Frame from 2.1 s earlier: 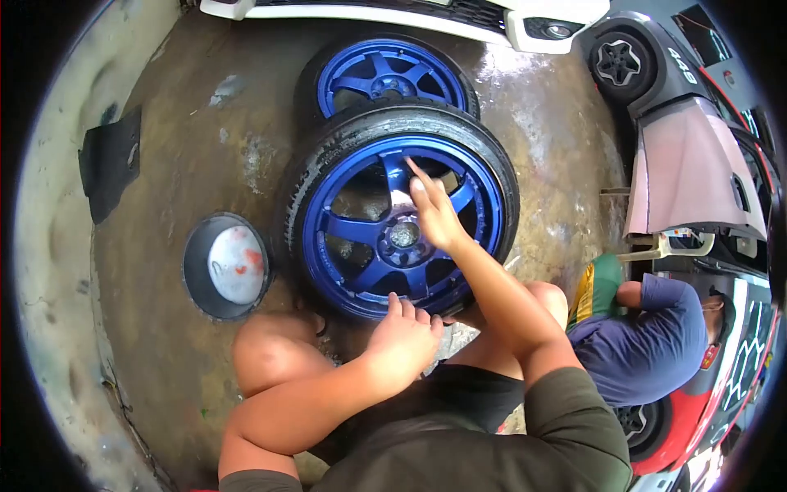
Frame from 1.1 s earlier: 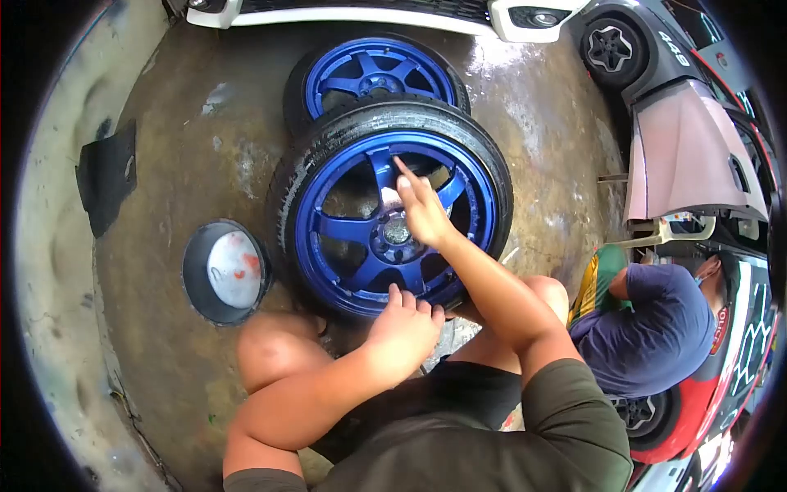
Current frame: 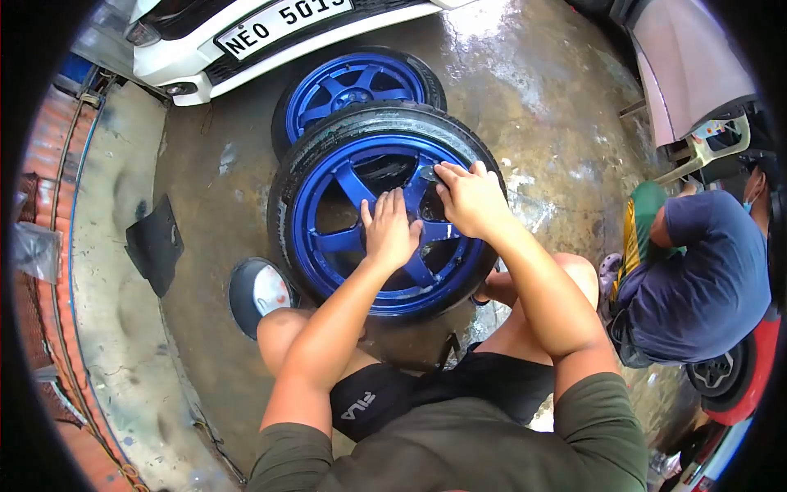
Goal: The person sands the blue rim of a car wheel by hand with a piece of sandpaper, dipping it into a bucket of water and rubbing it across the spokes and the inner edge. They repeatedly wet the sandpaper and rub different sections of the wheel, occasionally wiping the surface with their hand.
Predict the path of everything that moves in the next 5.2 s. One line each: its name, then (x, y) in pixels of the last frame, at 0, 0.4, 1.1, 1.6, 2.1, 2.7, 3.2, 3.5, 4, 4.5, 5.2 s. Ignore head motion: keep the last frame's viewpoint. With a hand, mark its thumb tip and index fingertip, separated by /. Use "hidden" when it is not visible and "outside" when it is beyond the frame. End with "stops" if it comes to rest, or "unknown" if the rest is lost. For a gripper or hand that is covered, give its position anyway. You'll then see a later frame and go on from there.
dark sandpaper with yellow backing: (432, 173) (432, 225) (429, 214) (427, 207) (427, 205) (433, 222) (448, 219) (446, 221) (435, 227) (467, 224) hidden
left hand: (415, 224)/(397, 189) (385, 240)/(386, 209) (362, 263)/(348, 227) (359, 266)/(346, 231) (370, 272)/(358, 236) (366, 275)/(353, 242) (363, 278)/(351, 245) (367, 284)/(355, 250) (398, 278)/(388, 241) (442, 253)/(452, 221) (431, 279)/(425, 244)
right hand: (439, 191)/(439, 171) (437, 240)/(438, 219) (421, 207)/(417, 206) (435, 178)/(422, 182) (436, 182)/(423, 194) (432, 239)/(431, 213) (456, 235)/(453, 215) (456, 237)/(454, 217) (444, 245)/(442, 220) (471, 239)/(474, 218) (461, 206)/(445, 178)

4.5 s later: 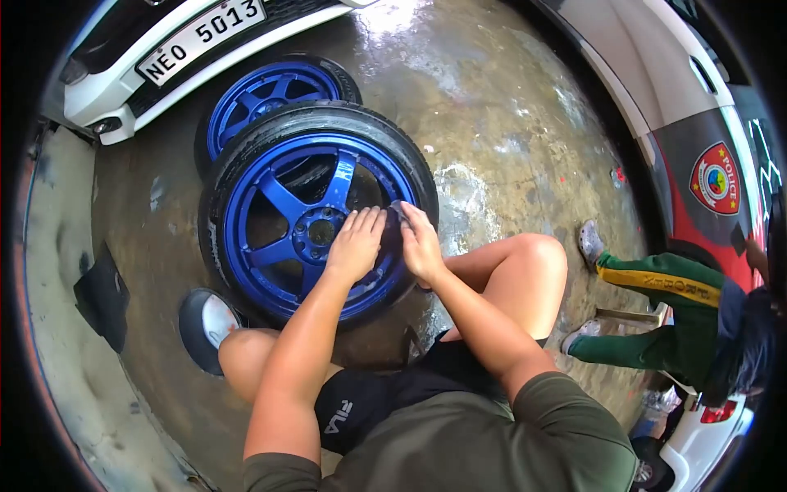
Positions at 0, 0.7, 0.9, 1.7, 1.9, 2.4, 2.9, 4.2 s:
dark sandpaper with yellow backing: (397, 210) hidden hidden hidden hidden hidden hidden (385, 179)
left hand: (377, 245)/(381, 211) (372, 272)/(358, 238) (374, 285)/(363, 252) (389, 301)/(381, 267) (392, 304)/(386, 270) (383, 306)/(375, 272) (385, 314)/(379, 279) (385, 302)/(379, 265)
right hand: (404, 225)/(403, 203) (388, 193)/(367, 170) (396, 207)/(377, 182) (387, 199)/(368, 175) (379, 191)/(360, 167) (386, 204)/(369, 172) (383, 195)/(367, 169) (400, 201)/(399, 193)

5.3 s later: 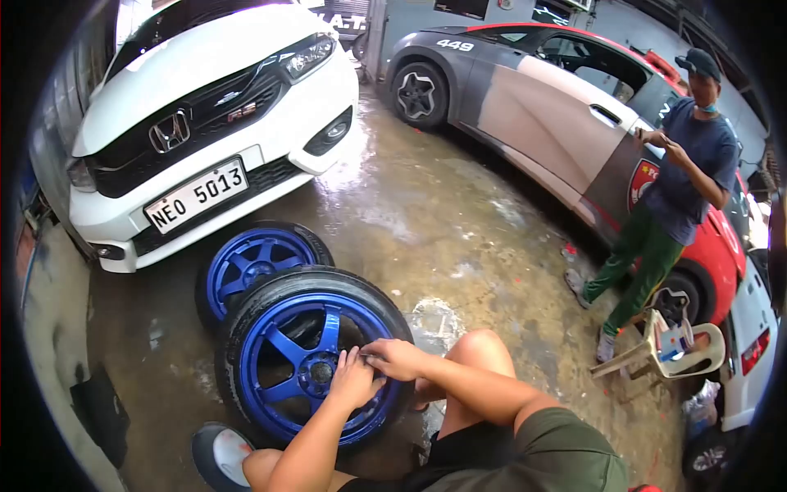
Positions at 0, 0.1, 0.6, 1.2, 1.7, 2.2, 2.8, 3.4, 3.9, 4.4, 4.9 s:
dark sandpaper with yellow backing: (366, 358) (362, 352) (360, 357) (357, 364) (379, 337) (359, 306) (284, 309) (331, 299) (309, 297) (281, 311) (348, 301)
left hand: (384, 385)/(372, 359) (385, 379)/(372, 352) (385, 365)/(379, 342) (353, 374)/(354, 348) (322, 375)/(323, 346) (242, 362)/(219, 342) stops
right hand: (367, 357)/(362, 350) (365, 351)/(360, 343) (362, 366)/(355, 360) (381, 361)/(374, 353) (379, 345)/(385, 336) (358, 309)/(366, 303) (294, 308)/(294, 300) (324, 301)/(330, 293) (308, 304)/(312, 295) (289, 314)/(292, 303) (341, 304)/(350, 297)

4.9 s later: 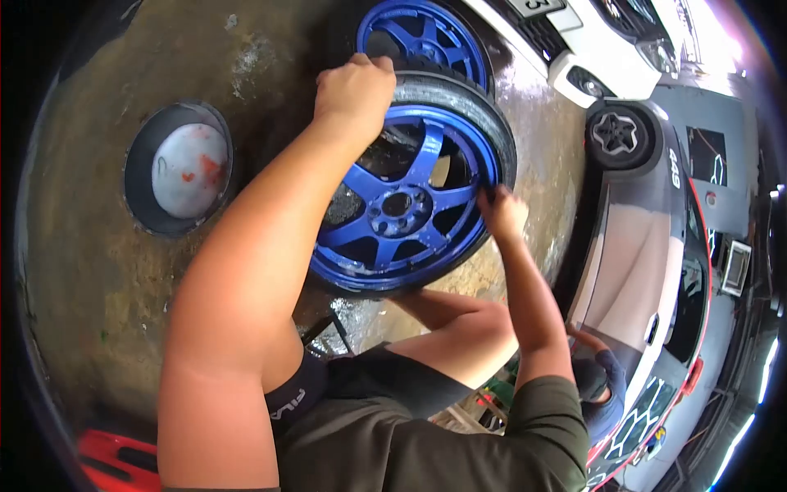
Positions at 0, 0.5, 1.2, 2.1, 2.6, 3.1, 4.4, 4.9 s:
dark sandpaper with yellow backing: (488, 193) (490, 186) (472, 230) (476, 224) (488, 206) (471, 234) (477, 214) (478, 229)
left hand: (374, 107)/(370, 71) (370, 94)/(372, 73) (374, 103)/(373, 66) (377, 104)/(375, 67) (378, 104)/(378, 64) (378, 106)/(378, 67) (377, 104)/(379, 69) (382, 111)/(384, 61)
right hand: (481, 187)/(492, 194) (478, 193)/(492, 199) (460, 226)/(473, 236) (465, 221)/(479, 227) (473, 206)/(485, 218) (467, 222)/(476, 230) (471, 205)/(478, 209) (474, 222)/(479, 222)

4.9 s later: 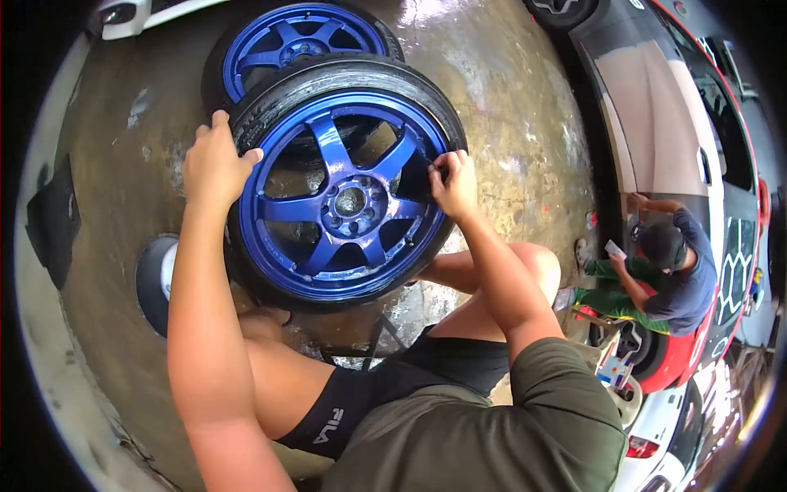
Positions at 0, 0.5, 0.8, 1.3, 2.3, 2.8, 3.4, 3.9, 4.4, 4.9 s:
dark sandpaper with yellow backing: (440, 172) (410, 170) (401, 170) (405, 163) (435, 201) (428, 177) (429, 178) (426, 131) (480, 163) (532, 163)
left hand: (252, 154)/(223, 118) (256, 153)/(226, 114) (257, 153)/(227, 115) (256, 153)/(226, 116) (258, 155)/(225, 114) (253, 152)/(223, 116) (252, 152)/(221, 117) (253, 151)/(223, 116) (311, 141)/(300, 108) (477, 182)/(459, 155)
right hand: (432, 168)/(437, 165) (424, 150)/(423, 153) (415, 143)/(414, 151) (417, 146)/(415, 156) (430, 189)/(442, 190) (435, 191)/(430, 185) (432, 194)/(431, 190) (423, 141)/(434, 136) (484, 144)/(493, 156) (550, 147)/(548, 146)

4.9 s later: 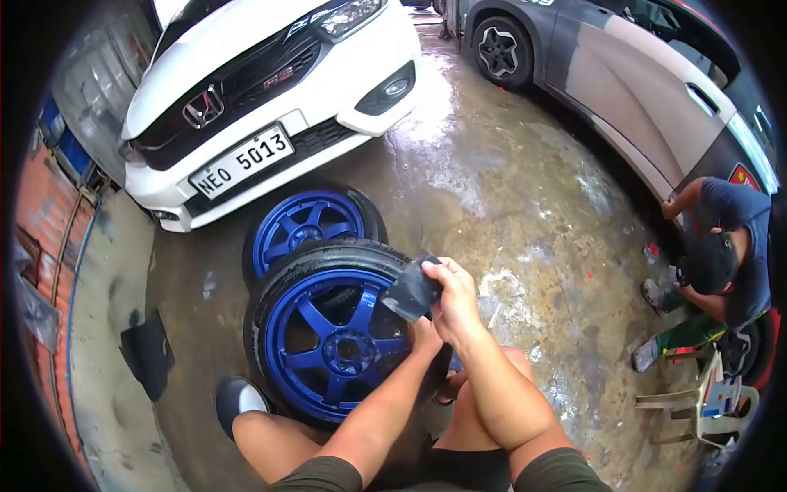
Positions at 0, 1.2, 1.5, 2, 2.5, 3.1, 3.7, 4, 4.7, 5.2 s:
dark sandpaper with yellow backing: (412, 289) (373, 283) (322, 284) (385, 288) (350, 280) (340, 282) (324, 282) (378, 303) (410, 281) (330, 294)
left hand: (442, 305)/(421, 288) (205, 308)/(213, 299) (210, 308)/(192, 298) (201, 327)/(188, 315) (200, 320)/(191, 310) (192, 328)/(184, 320) (227, 319)/(219, 309) (306, 300)/(316, 299) (388, 290)/(370, 284) (248, 317)/(237, 307)
right hand: (426, 265)/(427, 265) (370, 287)/(377, 281) (326, 287)/(325, 279) (379, 289)/(387, 283) (345, 283)/(348, 277) (336, 287)/(338, 280) (324, 286)/(331, 276) (365, 291)/(386, 287) (407, 267)/(411, 257) (318, 289)/(331, 286)

